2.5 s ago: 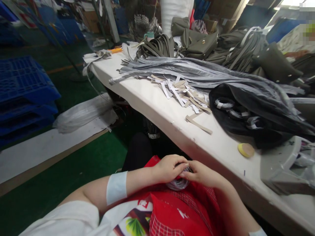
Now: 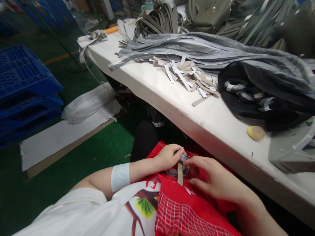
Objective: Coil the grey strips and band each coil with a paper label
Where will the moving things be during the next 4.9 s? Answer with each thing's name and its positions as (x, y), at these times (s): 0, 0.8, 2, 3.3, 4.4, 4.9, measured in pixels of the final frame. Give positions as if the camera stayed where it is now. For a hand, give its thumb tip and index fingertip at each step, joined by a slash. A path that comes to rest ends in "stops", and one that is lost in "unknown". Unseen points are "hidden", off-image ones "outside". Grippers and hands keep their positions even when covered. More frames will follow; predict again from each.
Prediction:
grey strip coil (first): (178, 167) (183, 169) (187, 167) (198, 167) (202, 145) (193, 142)
white and tan paper label: (180, 174) (188, 156) (193, 158) (209, 166) (209, 152) (198, 145)
left hand: (184, 151)/(185, 157) (189, 157)/(186, 162) (193, 164)/(190, 155) (208, 156)/(199, 157) (208, 147)/(199, 144) (199, 141)/(194, 140)
right hand: (190, 177)/(184, 169) (186, 151)/(188, 157) (192, 158)/(194, 161) (215, 172)/(207, 162) (266, 164)/(260, 167) (199, 150)/(202, 158)

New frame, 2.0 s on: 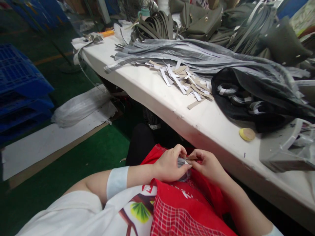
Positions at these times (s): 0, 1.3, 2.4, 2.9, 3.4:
grey strip coil (first): (184, 170) (194, 169) (198, 147) (189, 145) (190, 146)
white and tan paper label: (189, 161) (201, 167) (201, 154) (192, 148) (192, 145)
left hand: (190, 166)/(186, 157) (204, 158)/(195, 159) (204, 149)/(195, 146) (195, 144)/(190, 143) (193, 141)/(189, 143)
right hand: (188, 160)/(190, 163) (211, 173)/(203, 164) (257, 164)/(252, 167) (195, 153)/(198, 160) (191, 150)/(190, 153)

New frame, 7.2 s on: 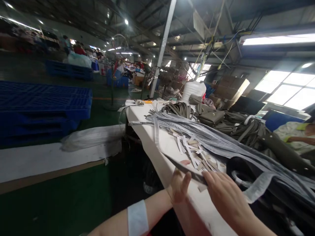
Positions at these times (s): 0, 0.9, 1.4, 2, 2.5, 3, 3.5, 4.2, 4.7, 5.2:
grey strip coil (second): (197, 176) (209, 219) outside outside outside outside outside outside (172, 202) (167, 194)
left hand: (191, 172)/(192, 164) (189, 228)/outside outside outside outside outside (185, 231)/outside unknown
right hand: (209, 183)/(201, 181) (198, 189)/(198, 200) (184, 221)/(181, 224) outside outside outside outside outside/(177, 219) outside/(169, 232) outside

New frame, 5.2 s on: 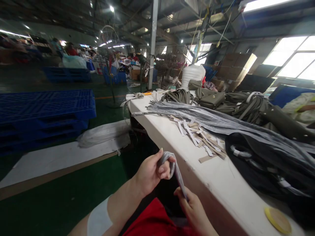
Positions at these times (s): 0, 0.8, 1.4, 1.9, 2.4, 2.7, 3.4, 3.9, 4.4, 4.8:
grey strip coil (second): (168, 162) (181, 185) (188, 193) (180, 173) (176, 191) (180, 196) (185, 204) (188, 207) outside (184, 235)
left hand: (165, 149)/(176, 161) (179, 166)/(190, 193) (188, 179)/(187, 208) (187, 187)/(184, 184) (188, 213)/(168, 200) (184, 185)/(176, 204) (192, 185)/(193, 188) (191, 190)/(193, 194) (189, 222)/(187, 232) (187, 222)/(188, 232)
right hand: (175, 192)/(174, 201) (174, 199)/(170, 201) (202, 199)/(196, 180) (192, 207)/(187, 217) (195, 216)/(187, 211) (192, 200)/(187, 199) (186, 198)/(185, 203) (190, 204)/(184, 203) (194, 187)/(192, 192) (203, 159)/(202, 158)

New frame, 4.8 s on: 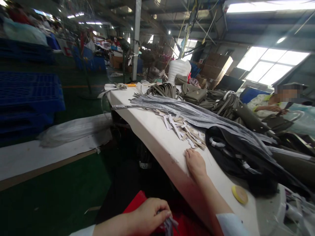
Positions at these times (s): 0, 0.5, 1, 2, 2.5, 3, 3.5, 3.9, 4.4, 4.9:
grey strip coil (second): (167, 226) outside (170, 227) (169, 224) (162, 232) (161, 227) (160, 227) (161, 226) (161, 232) (160, 231)
white and tan paper label: (188, 151) (220, 158) (215, 135) (198, 135) stops
white and tan paper label: hidden hidden hidden hidden (193, 158) (192, 155) (196, 155) (193, 165) (183, 235) (171, 233)
left hand: (171, 213)/(171, 221) (172, 216)/(171, 224) (172, 214)/(171, 222) (172, 211)/(171, 219) (173, 212)/(172, 220) (172, 207)/(168, 218) stops
right hand: (186, 152)/(185, 151) (233, 165)/(229, 161) (223, 146)/(220, 141) (200, 143)/(198, 143) (198, 165)/(197, 166) (197, 163)/(197, 165) (200, 162)/(198, 164) (204, 179)/(203, 180) (187, 235)/outside (184, 233)/outside

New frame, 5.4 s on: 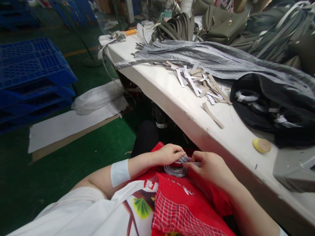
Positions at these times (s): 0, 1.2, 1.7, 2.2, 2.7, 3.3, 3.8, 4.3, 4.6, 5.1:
grey strip coil (second): (177, 167) (178, 166) (179, 167) (177, 157) (194, 151) (200, 158) (196, 149) (192, 147) (195, 145) (202, 139)
white and tan paper label: (191, 163) (185, 157) (185, 158) (185, 152) (195, 150) (201, 157) (199, 150) (195, 146) (197, 146) hidden
left hand: (185, 155)/(185, 158) (185, 158)/(180, 160) (188, 161)/(181, 157) (189, 154)/(186, 150) (201, 147)/(195, 146) (207, 153)/(200, 153) (204, 149)/(198, 145) (196, 145)/(195, 143) (197, 146)/(197, 144) (199, 151)/(207, 147)
right hand: (189, 163)/(195, 167) (187, 152)/(183, 158) (183, 160)/(185, 161) (191, 159)/(184, 150) outside outside/(310, 192) (217, 157)/(212, 163) (197, 152)/(194, 157) (196, 147)/(192, 152) (205, 149)/(199, 139)

